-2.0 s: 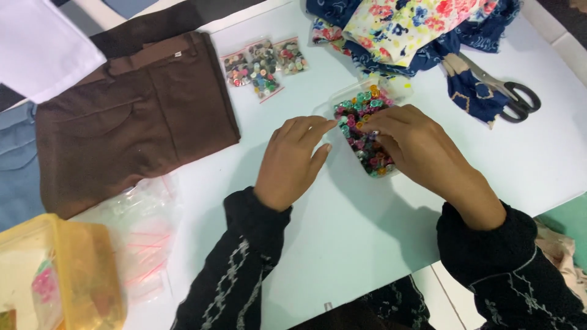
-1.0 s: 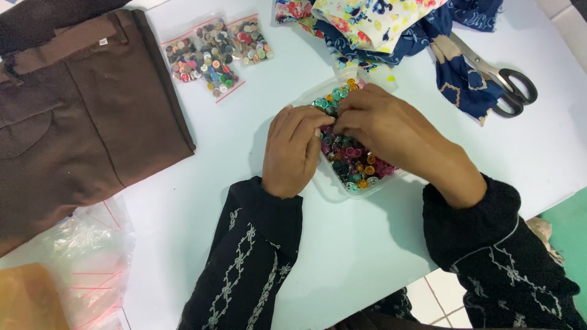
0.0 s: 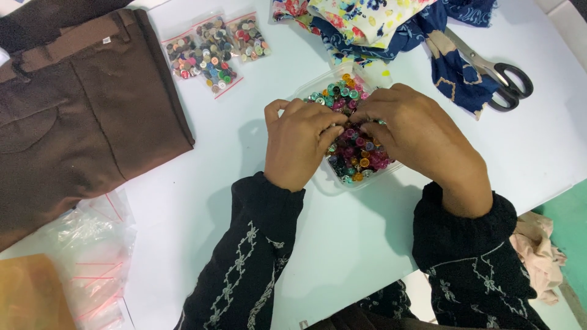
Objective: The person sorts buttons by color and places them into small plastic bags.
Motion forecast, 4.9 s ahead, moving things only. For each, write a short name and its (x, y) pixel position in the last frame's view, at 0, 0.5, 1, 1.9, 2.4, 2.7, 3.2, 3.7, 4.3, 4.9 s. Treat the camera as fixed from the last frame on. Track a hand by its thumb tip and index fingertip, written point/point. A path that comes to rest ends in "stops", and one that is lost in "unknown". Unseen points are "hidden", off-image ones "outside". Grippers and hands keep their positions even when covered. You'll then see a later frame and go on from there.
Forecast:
left hand: (342, 128)/(346, 120) (330, 112)/(331, 99) (324, 114)/(328, 107) (311, 114)/(316, 102) (242, 169)/(239, 170) (243, 189)/(239, 188) (257, 165)/(260, 152) (307, 94)/(314, 96) (320, 110)/(323, 102) (274, 150)/(282, 140)
right hand: (367, 125)/(354, 117) (338, 118)/(335, 110) (342, 116)/(338, 108) (336, 112)/(335, 110) (265, 201)/(266, 202) (260, 195)/(262, 186) (358, 119)/(355, 109) (353, 125)/(349, 115) (339, 146)/(337, 133) (335, 134)/(336, 123)

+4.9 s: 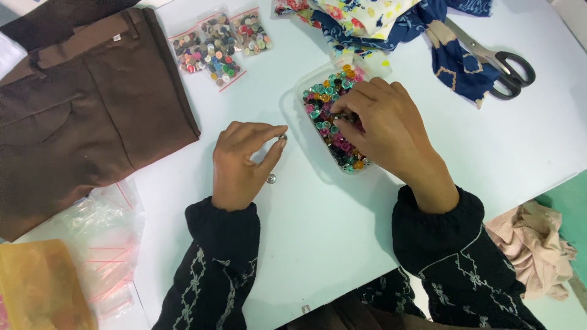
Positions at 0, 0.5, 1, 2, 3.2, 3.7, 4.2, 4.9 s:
left hand: (279, 139)/(287, 129) (249, 174)/(255, 167) (257, 153)/(261, 140) (324, 110)/(321, 112) (320, 121)/(325, 111) (225, 158)/(231, 154) (223, 198)/(227, 193) (228, 214)/(196, 165)
right hand: (339, 124)/(339, 113) (282, 171)/(278, 168) (342, 109)/(335, 105) (345, 136)/(345, 126) (338, 129)/(339, 122) (271, 163)/(277, 166) (243, 205)/(233, 166) (240, 210)/(228, 161)

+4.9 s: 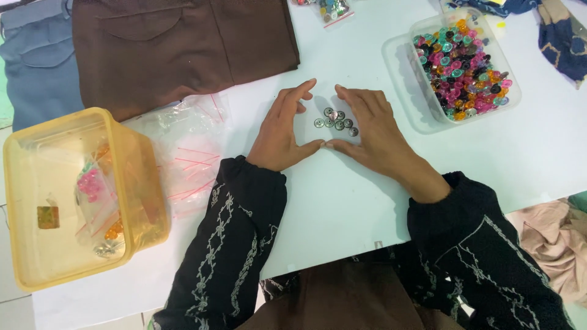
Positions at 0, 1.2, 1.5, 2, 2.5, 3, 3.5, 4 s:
left hand: (319, 143)/(313, 81) (316, 146)/(312, 86) (319, 144)/(316, 91) (316, 141)/(315, 97) (314, 137)/(315, 99) (314, 136)/(315, 97) (315, 137)/(317, 99) (313, 140)/(316, 105)
right hand: (331, 142)/(336, 87) (319, 135)/(316, 107) (320, 130)/(310, 116) (313, 130)/(309, 125) (321, 121)/(319, 120) (319, 121)/(318, 116) (320, 130)/(323, 120) (335, 131)/(333, 124)

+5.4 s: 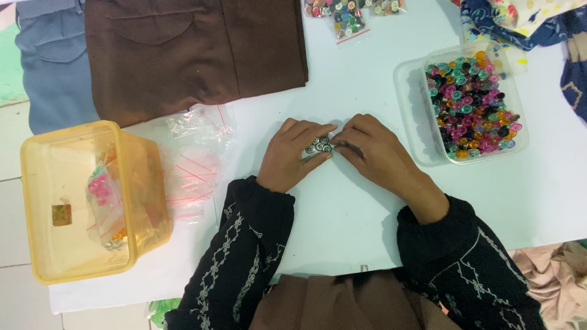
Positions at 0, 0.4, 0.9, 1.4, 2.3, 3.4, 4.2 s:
left hand: (330, 151)/(335, 126) (329, 152)/(334, 126) (322, 149)/(333, 135) (331, 159)/(334, 125) (311, 160)/(313, 130) (326, 151)/(318, 118) (328, 152)/(328, 136)

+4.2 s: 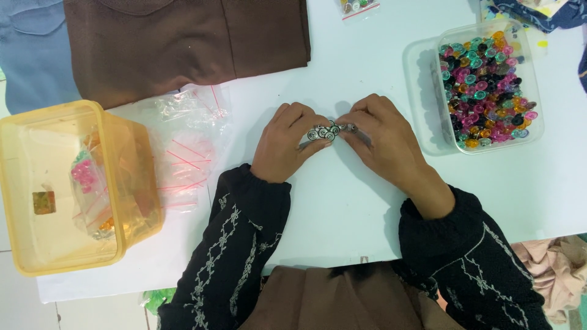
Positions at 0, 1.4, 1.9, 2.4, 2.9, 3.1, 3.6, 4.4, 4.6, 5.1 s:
right hand: (344, 128)/(342, 122) (348, 136)/(347, 118) (346, 134)/(345, 118) (347, 129)/(347, 122) (345, 130)/(346, 119) (350, 131)/(349, 118) (350, 128)/(348, 126) (401, 90)/(398, 81) (349, 127)/(345, 124) (341, 133)/(339, 132)

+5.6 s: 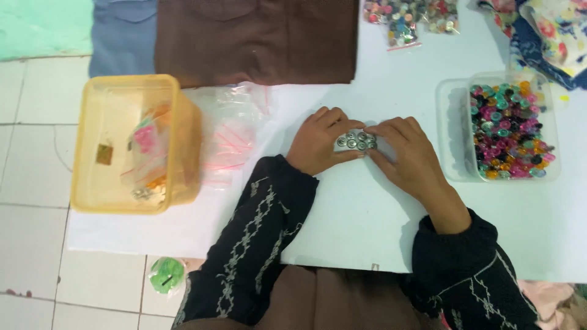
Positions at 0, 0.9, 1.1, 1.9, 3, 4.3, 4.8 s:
small clear zip bag with red strip: hidden hidden (255, 144) (255, 142) (331, 116) (307, 97) (310, 99)
left hand: (364, 152)/(364, 125) (239, 148)/(223, 123) (237, 147)/(223, 120) (233, 149)/(217, 122) (317, 108)/(323, 109) (297, 98)/(302, 97) (301, 99)/(306, 99)
right hand: (370, 148)/(368, 133) (270, 163)/(261, 139) (252, 159)/(244, 136) (259, 132)/(255, 129) (371, 114)/(367, 107) (374, 142)/(374, 133) (368, 132)/(365, 128)

